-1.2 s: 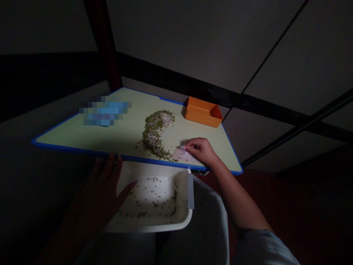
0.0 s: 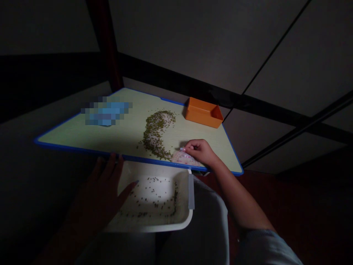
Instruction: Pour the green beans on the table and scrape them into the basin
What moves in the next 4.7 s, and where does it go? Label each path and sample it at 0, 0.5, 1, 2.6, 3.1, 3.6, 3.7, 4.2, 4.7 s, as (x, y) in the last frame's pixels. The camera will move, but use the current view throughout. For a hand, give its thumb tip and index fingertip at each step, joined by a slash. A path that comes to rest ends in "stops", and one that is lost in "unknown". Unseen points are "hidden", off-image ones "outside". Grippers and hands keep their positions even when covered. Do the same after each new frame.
clear pink plastic scraper: (184, 157) (184, 154) (191, 144) (185, 152) (181, 153) (193, 149) stops
right hand: (181, 150)/(185, 154) (182, 147)/(185, 151) (195, 137)/(197, 143) (184, 145)/(188, 149) (179, 147)/(183, 151) (193, 142)/(196, 147) (194, 142)/(198, 147) (192, 143)/(197, 148) (192, 144)/(196, 149)

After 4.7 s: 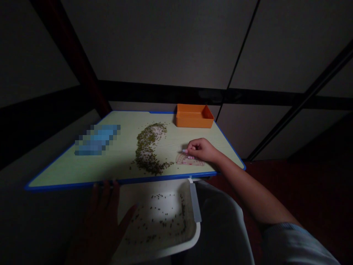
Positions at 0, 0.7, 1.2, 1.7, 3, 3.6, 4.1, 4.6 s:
clear pink plastic scraper: (188, 158) (187, 161) (186, 158) (184, 161) (181, 157) (183, 159) stops
right hand: (184, 152)/(190, 156) (183, 155)/(189, 157) (182, 152)/(188, 156) (180, 155)/(186, 158) (177, 150)/(182, 154) (179, 154)/(184, 157) stops

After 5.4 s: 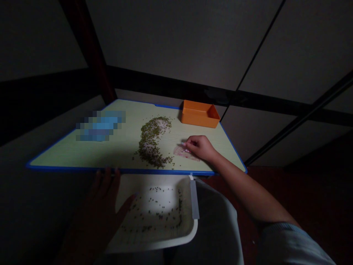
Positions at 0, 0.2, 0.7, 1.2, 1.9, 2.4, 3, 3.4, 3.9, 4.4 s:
clear pink plastic scraper: (185, 151) (185, 153) (186, 155) (185, 157) (185, 159) (182, 160) (185, 155) (184, 155) (183, 155) (184, 152)
right hand: (183, 144)/(187, 149) (181, 147)/(185, 151) (182, 149)/(186, 153) (182, 151)/(186, 155) (181, 153)/(187, 157) (179, 153)/(185, 157) (183, 148)/(187, 154) (181, 149)/(185, 154) (181, 148)/(185, 152) (184, 144)/(187, 149)

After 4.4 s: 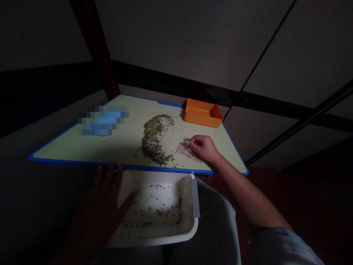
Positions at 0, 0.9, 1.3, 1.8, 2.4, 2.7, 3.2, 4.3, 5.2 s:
clear pink plastic scraper: (187, 150) (186, 151) (186, 153) (185, 156) (184, 157) (184, 157) (183, 155) (181, 161) (193, 151)
right hand: (187, 143)/(190, 148) (185, 145)/(188, 150) (183, 147)/(187, 151) (183, 150)/(187, 153) (182, 150)/(186, 154) (180, 150)/(185, 154) (180, 149)/(185, 153) (175, 154)/(184, 158) (191, 144)/(198, 148)

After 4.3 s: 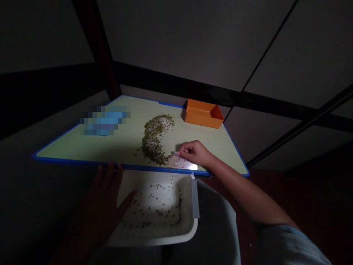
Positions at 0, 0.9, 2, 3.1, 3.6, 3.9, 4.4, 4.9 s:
clear pink plastic scraper: (181, 161) (193, 152) (189, 145) (181, 142) (187, 138) (194, 133) (191, 135) (175, 141)
left hand: (134, 193)/(121, 167) (133, 194)/(121, 167) (133, 193)/(121, 167) (131, 193)/(119, 167) (128, 193)/(121, 167) (128, 191)/(120, 166) (129, 191)/(121, 167) (126, 191)/(120, 167)
right hand: (175, 154)/(184, 158) (191, 144)/(198, 148) (190, 139)/(192, 144) (180, 134)/(183, 140) (188, 132)/(191, 136) (197, 127)/(197, 130) (193, 128)/(194, 132) (172, 134)/(175, 138)

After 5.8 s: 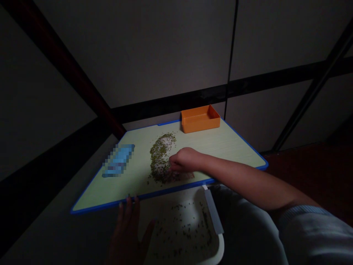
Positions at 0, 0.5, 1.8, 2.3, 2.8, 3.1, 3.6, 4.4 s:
clear pink plastic scraper: (181, 176) (187, 164) (192, 158) (197, 156) (198, 159) (199, 158) (200, 160) (200, 163)
right hand: (171, 169)/(176, 168) (181, 157)/(186, 158) (185, 154)/(190, 155) (194, 152)/(197, 152) (194, 155)/(197, 155) (196, 155)/(200, 154) (196, 156)/(199, 155) (193, 161)/(198, 159)

